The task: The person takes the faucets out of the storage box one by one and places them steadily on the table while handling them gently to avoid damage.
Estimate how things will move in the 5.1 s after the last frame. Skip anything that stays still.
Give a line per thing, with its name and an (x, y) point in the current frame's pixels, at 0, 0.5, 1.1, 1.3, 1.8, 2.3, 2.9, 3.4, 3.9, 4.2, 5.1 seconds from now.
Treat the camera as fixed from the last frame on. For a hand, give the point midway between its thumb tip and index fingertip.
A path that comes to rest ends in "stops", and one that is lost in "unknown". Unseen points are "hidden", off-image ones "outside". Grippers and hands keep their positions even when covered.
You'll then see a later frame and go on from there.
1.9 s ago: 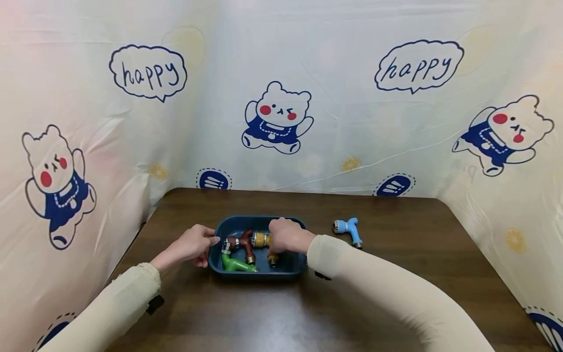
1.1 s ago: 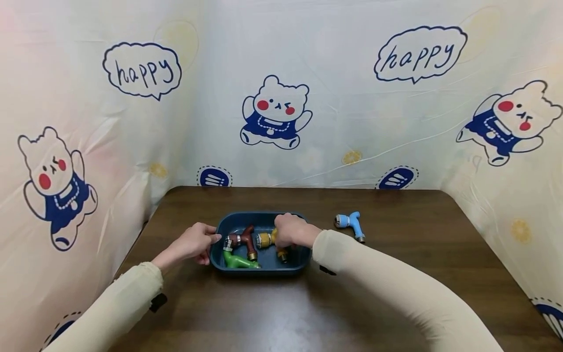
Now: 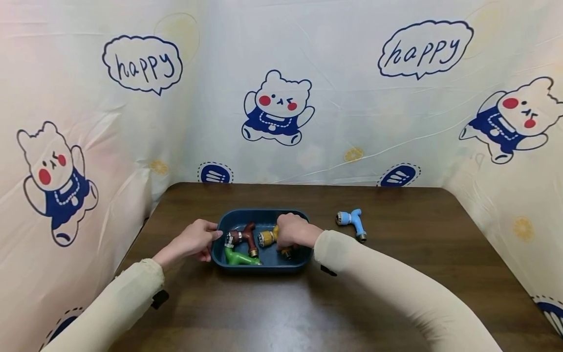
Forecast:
yellow faucet: (274, 238) (273, 237) (274, 237) (273, 238) (273, 237) (275, 234) (277, 232) (279, 232) (281, 230) (283, 230) (296, 227)
right hand: (270, 244) (271, 243) (271, 244) (270, 244) (271, 243) (273, 241) (275, 239) (278, 240) (281, 239) (283, 240) (295, 237)

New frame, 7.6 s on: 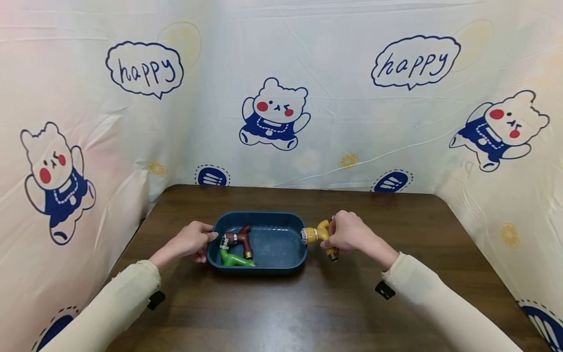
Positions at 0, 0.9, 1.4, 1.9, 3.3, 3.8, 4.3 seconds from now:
yellow faucet: (321, 235) (335, 243) (339, 246) (345, 251) (354, 258) stops
right hand: (320, 245) (333, 255) (337, 258) (343, 263) (352, 271) stops

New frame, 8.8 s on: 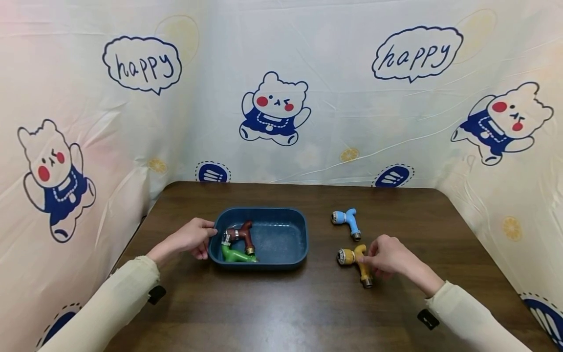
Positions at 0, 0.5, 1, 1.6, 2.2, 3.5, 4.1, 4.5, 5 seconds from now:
right hand: (357, 264) (356, 264) (354, 265) (351, 265) (350, 264) (341, 258) (337, 253) (333, 248) (325, 243)

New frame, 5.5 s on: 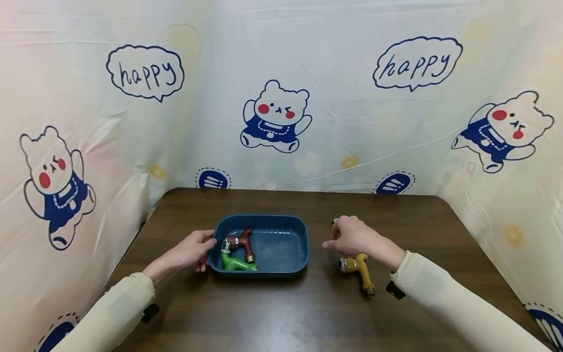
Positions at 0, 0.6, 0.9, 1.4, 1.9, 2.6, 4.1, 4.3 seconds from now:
right hand: (321, 248) (313, 242) (308, 238) (298, 236) (288, 233) (278, 229) (265, 236) (263, 237)

